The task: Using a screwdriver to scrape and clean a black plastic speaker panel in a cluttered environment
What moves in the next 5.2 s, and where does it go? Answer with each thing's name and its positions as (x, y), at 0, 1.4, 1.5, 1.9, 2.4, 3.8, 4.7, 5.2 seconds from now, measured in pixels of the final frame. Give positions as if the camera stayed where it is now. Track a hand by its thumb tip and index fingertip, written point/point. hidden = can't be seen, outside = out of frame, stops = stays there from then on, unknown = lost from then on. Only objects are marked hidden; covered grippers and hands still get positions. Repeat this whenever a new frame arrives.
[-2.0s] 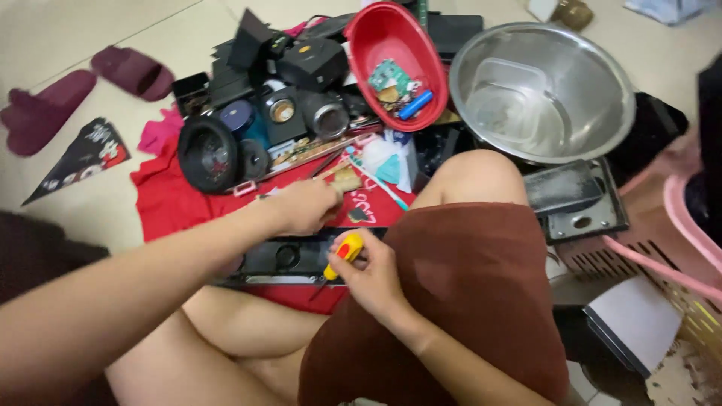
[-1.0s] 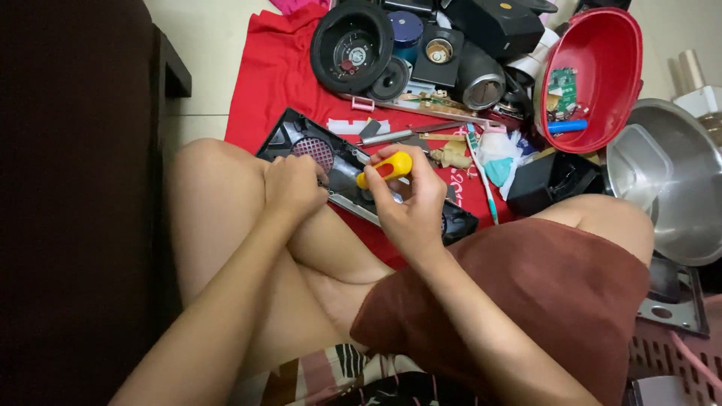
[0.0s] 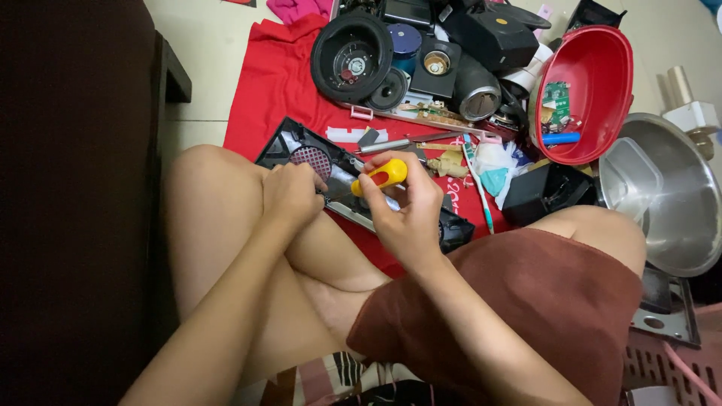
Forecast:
yellow and red screwdriver: (375, 179) hidden hidden hidden (310, 168) (329, 218) (329, 206) (332, 198)
black plastic speaker panel: (361, 188) (368, 198) (373, 199) (378, 204) (376, 205) (411, 223) stops
left hand: (316, 198)/(321, 193) (310, 201)/(310, 202) (317, 202)/(313, 202) (328, 214)/(327, 203) (316, 193)/(310, 190) (235, 231)/(248, 201) (337, 228)/(326, 192) (340, 217)/(310, 194)
right hand: (360, 179)/(372, 158) (315, 197)/(307, 185) (313, 181)/(315, 177) (322, 220)/(303, 201) (297, 178)/(331, 169) (339, 220)/(322, 216) (328, 221)/(328, 210) (326, 221)/(337, 190)

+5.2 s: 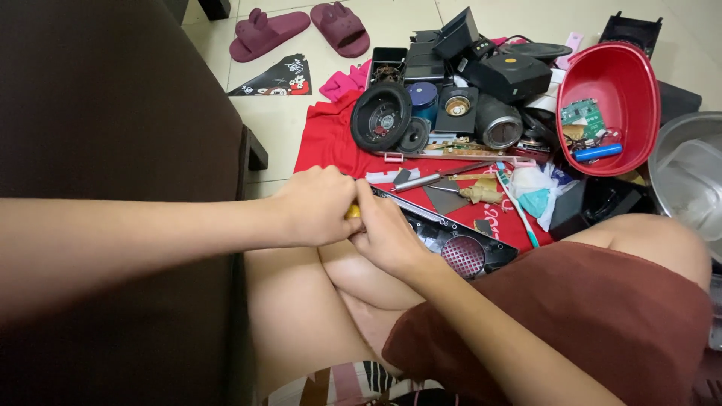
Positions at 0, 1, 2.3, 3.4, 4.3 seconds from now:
yellow and red screwdriver: (353, 211) (352, 202) (355, 203) (351, 196) (357, 192)
left hand: (359, 225)/(336, 209) (328, 233)/(305, 222) (334, 217)/(320, 208) (355, 201)/(328, 212) (364, 199)/(334, 208)
right hand: (350, 231)/(357, 203) (351, 219)/(341, 196) (350, 221)/(345, 198) (357, 211)/(341, 192) (359, 204)/(349, 186)

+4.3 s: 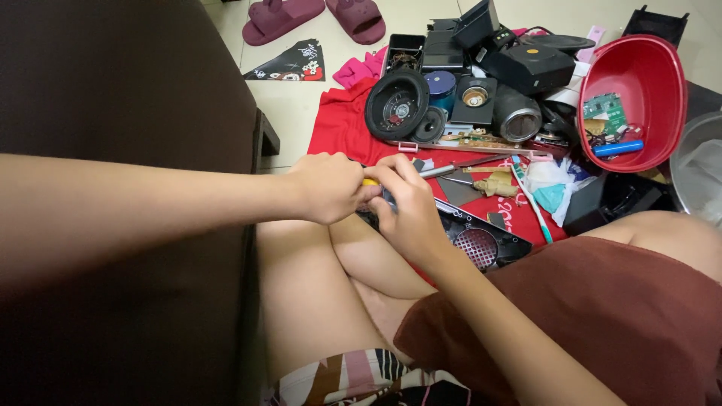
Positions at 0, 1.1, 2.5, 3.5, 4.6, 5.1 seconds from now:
yellow and red screwdriver: (369, 183) (368, 186) (403, 202) (440, 189) (495, 216) (491, 217)
black plastic speaker panel: (435, 221) (435, 221) (412, 208) stops
left hand: (376, 190)/(344, 198) (373, 195)/(343, 199) (373, 215)/(375, 202) (379, 218)/(381, 213) (371, 215)/(379, 214) (378, 213)/(382, 216)
right hand: (371, 195)/(361, 176) (371, 206)/(375, 187) (395, 203)/(401, 186) (440, 178)/(452, 173) (520, 197)/(526, 198) (514, 197)/(521, 199)

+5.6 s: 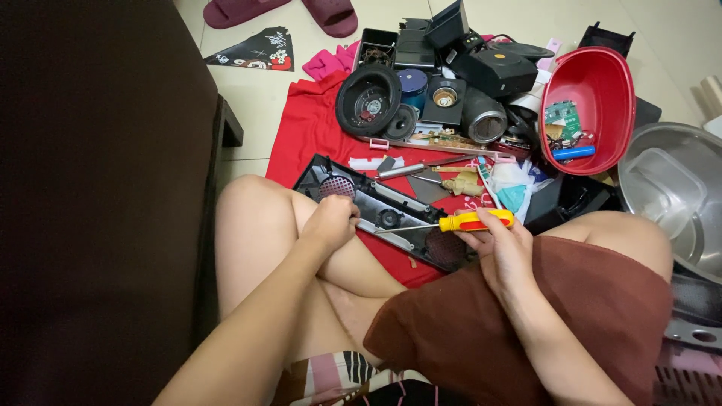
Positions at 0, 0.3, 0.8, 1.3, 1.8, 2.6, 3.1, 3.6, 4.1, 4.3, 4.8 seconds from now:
yellow and red screwdriver: (461, 222) (462, 221) (464, 220) (466, 222) (460, 212) (376, 201) (367, 188) (351, 187) (355, 168) (362, 192) (361, 181)
right hand: (484, 204)/(488, 204) (485, 203)/(490, 205) (485, 202)/(489, 204) (489, 206)/(492, 208) (478, 195)/(486, 195) (370, 204)/(378, 186) (356, 193)/(361, 178) (369, 186)/(350, 180) (328, 162)/(359, 164) (369, 192)/(375, 179) (347, 180)/(376, 180)

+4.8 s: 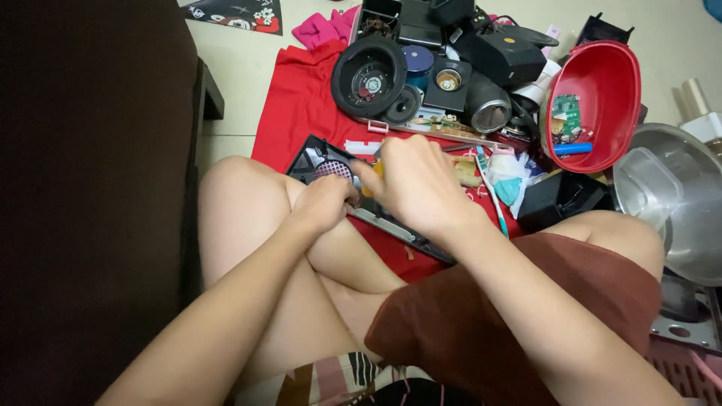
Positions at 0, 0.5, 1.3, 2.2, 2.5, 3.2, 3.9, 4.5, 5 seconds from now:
yellow and red screwdriver: (375, 176) (371, 189) (408, 175) (569, 267) (575, 269) (561, 246) (523, 238) (519, 238) (528, 238)
black plastic speaker panel: (386, 204) (386, 206) (390, 206) (399, 217) stops
light gray plastic strip: (382, 224) (382, 224) (382, 224) (382, 224) (382, 224) (391, 242) (398, 240) (404, 211) (409, 188)
left hand: (351, 213)/(351, 212) (354, 214)/(350, 213) (353, 209)/(355, 211) (438, 198)/(431, 188) (569, 144)/(559, 137) (414, 248)/(410, 238) (416, 232)/(414, 236) (390, 226)/(390, 234) (389, 183)/(392, 182)
right hand: (360, 174)/(390, 175) (363, 158)/(379, 172) (408, 124)/(408, 166) (609, 232)/(592, 254) (586, 233)/(580, 249) (580, 213)/(566, 225) (497, 215)/(492, 234) (493, 217)/(493, 237) (500, 219)/(499, 237)

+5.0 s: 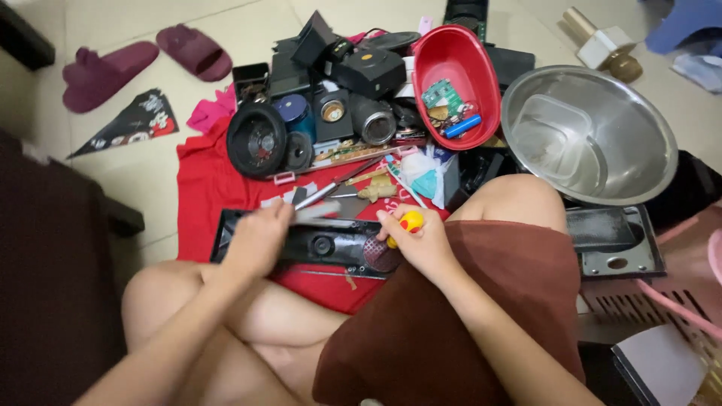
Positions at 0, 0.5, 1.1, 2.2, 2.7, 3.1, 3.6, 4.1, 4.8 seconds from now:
yellow and red screwdriver: (406, 226) (411, 221) (413, 217) (388, 228) (389, 233) (392, 233) (389, 232) (385, 233) (376, 240)
light gray plastic strip: (317, 211) (345, 142) (350, 139) (339, 147) stops
left hand: (282, 219)/(284, 217) (329, 140)/(323, 140) (342, 128)/(334, 127) (197, 281)/(208, 284) (124, 302)/(122, 295) (231, 240)/(212, 242) (171, 298)/(158, 287) (153, 317)/(149, 296) (199, 302)/(173, 295)
right hand: (376, 218)/(381, 234) (382, 216)/(386, 226) (385, 212)/(387, 223) (365, 228)/(373, 237) (368, 234)/(375, 241) (370, 232)/(375, 241) (367, 234)/(372, 241) (363, 234)/(368, 242) (359, 240)/(370, 231)

